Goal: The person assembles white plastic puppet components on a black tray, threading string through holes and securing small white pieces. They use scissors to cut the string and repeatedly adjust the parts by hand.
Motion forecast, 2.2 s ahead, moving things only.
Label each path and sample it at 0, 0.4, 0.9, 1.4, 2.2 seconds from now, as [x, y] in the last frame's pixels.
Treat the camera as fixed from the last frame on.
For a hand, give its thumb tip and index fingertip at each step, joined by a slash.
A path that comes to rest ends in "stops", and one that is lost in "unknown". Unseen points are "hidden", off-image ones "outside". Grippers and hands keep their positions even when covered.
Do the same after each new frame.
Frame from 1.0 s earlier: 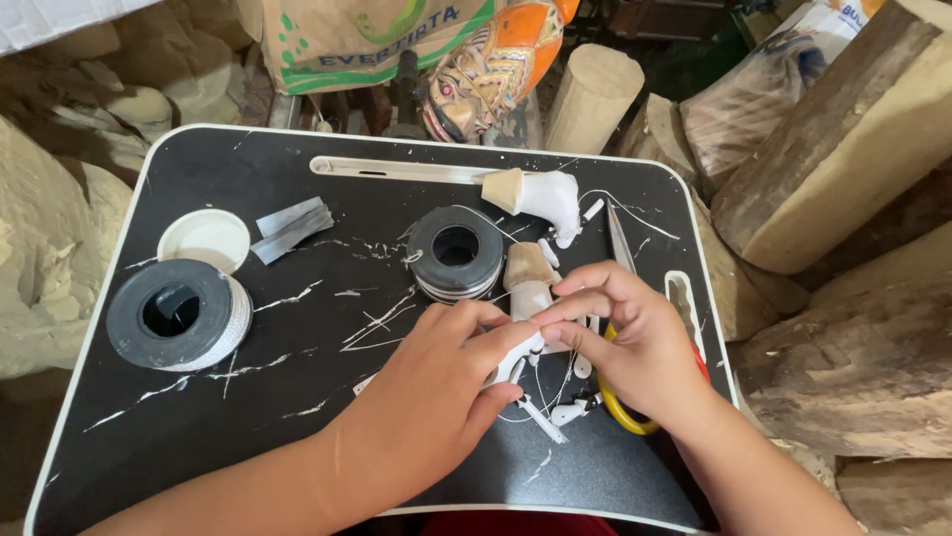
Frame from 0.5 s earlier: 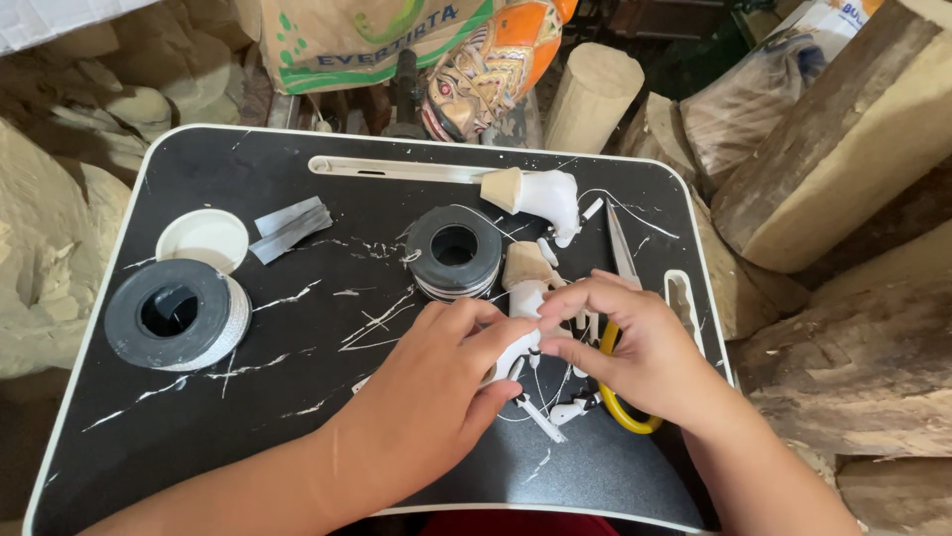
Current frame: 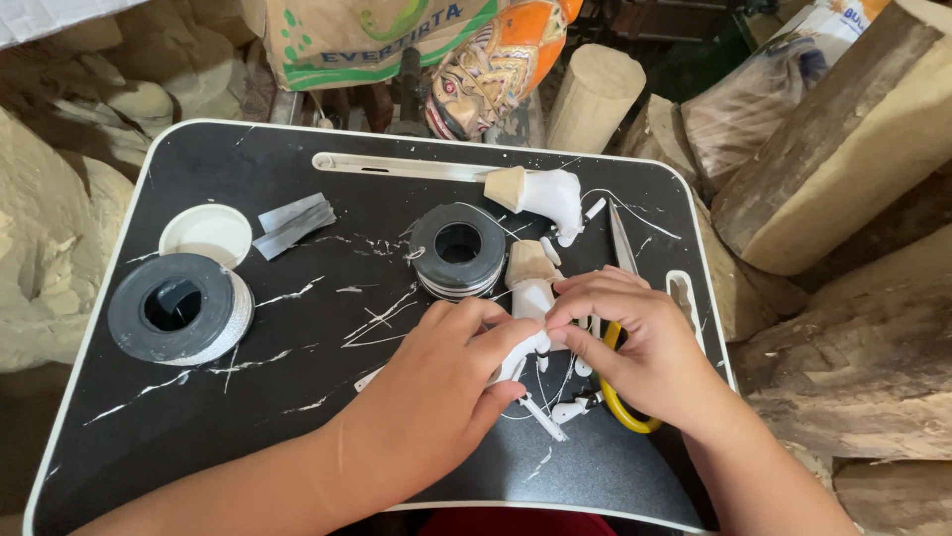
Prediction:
left hand: [517, 389]/[540, 327] [518, 394]/[546, 330] [521, 392]/[546, 324] [477, 360]/[480, 360] [487, 363]/[477, 368]
right hand: [551, 334]/[550, 334] [556, 336]/[548, 340] [556, 334]/[546, 300] [555, 337]/[545, 301] [552, 344]/[537, 331]

